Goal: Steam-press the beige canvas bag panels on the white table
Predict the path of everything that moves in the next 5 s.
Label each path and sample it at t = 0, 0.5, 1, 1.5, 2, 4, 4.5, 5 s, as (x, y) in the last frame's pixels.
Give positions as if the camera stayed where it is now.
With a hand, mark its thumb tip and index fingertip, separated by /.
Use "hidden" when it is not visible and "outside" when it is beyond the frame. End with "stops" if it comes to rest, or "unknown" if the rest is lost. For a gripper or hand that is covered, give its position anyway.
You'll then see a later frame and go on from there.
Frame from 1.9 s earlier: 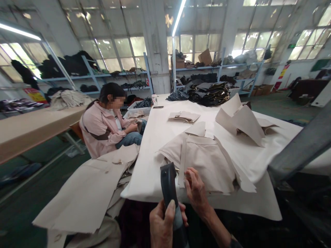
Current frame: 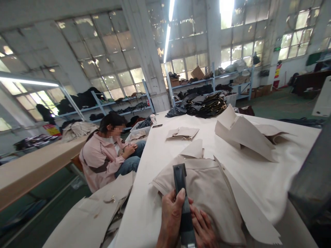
black handheld electric trimmer: (183, 197) (179, 194) (185, 195) (179, 202) (180, 216) hidden outside outside
beige canvas bag panel: (208, 194) (205, 192) (205, 195) (205, 200) (209, 208) outside (219, 220) (229, 186)
left hand: (185, 186)/(190, 199) (181, 182)/(184, 192) (187, 183)/(190, 194) (181, 188)/(184, 198) (185, 218)/(193, 233) unknown

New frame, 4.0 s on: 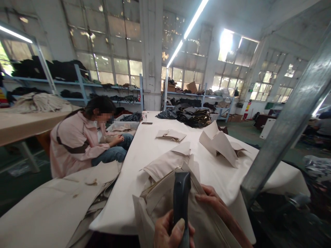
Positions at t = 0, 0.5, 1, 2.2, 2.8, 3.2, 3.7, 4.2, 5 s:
black handheld electric trimmer: hidden (164, 208) (149, 223) hidden hidden (171, 201) (175, 200) (167, 218) outside
beige canvas bag panel: (195, 210) (206, 186) (213, 169) (205, 182) (207, 186) (209, 185) (209, 187) (202, 190) (204, 189)

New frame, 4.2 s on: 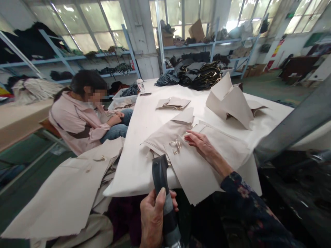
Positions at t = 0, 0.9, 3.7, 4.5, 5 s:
black handheld electric trimmer: (164, 192) (213, 221) hidden hidden hidden
beige canvas bag panel: (207, 158) (214, 164) (230, 229) (109, 110) (107, 115)
beige canvas bag panel: (164, 135) (164, 135) (164, 135) (164, 135) (169, 147)
left hand: (167, 186)/(173, 194) (222, 225)/(224, 240) unknown
right hand: (190, 136)/(187, 133) (219, 186)/(212, 181) (273, 145)/(264, 142) (144, 117)/(146, 116) (158, 142)/(154, 137)

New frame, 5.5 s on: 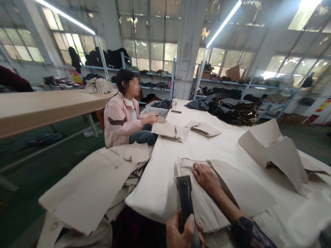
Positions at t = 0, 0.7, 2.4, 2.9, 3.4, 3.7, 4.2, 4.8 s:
black handheld electric trimmer: (187, 210) (186, 185) (219, 197) (223, 200) (225, 209) (223, 207) (223, 203) (206, 196)
beige canvas bag panel: (215, 193) (216, 192) (230, 199) (236, 210) (240, 217) (238, 216) (238, 215) (228, 205)
left hand: (195, 210)/(196, 223) (186, 171)/(189, 181) (229, 199)/(226, 213) (230, 201)/(229, 211) (231, 216)/(233, 226) (230, 210)/(232, 219) (227, 208)/(231, 217) (208, 196)/(214, 209)
right hand: (194, 171)/(194, 167) (195, 171)/(194, 167) (232, 167)/(224, 164) (237, 182)/(229, 174) (242, 184)/(232, 175) (239, 185)/(231, 175) (240, 187)/(232, 177) (236, 181)/(228, 171)

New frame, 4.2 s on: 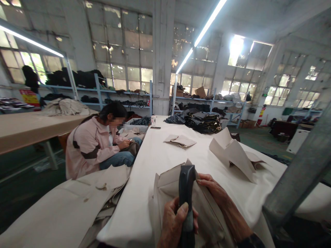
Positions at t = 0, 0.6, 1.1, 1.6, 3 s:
black handheld electric trimmer: (186, 200) (174, 198) (177, 200) (160, 208) (202, 238)
beige canvas bag panel: (198, 206) (193, 202) (193, 204) (196, 192) (194, 197)
left hand: (187, 202)/(194, 209) (175, 197)/(181, 208) (178, 191)/(183, 201) (163, 203)/(167, 210) (208, 243)/outside
right hand: (200, 184)/(196, 178) (198, 180)/(194, 174) (198, 180)/(196, 176) (209, 159)/(205, 154) (222, 209)/(217, 214)

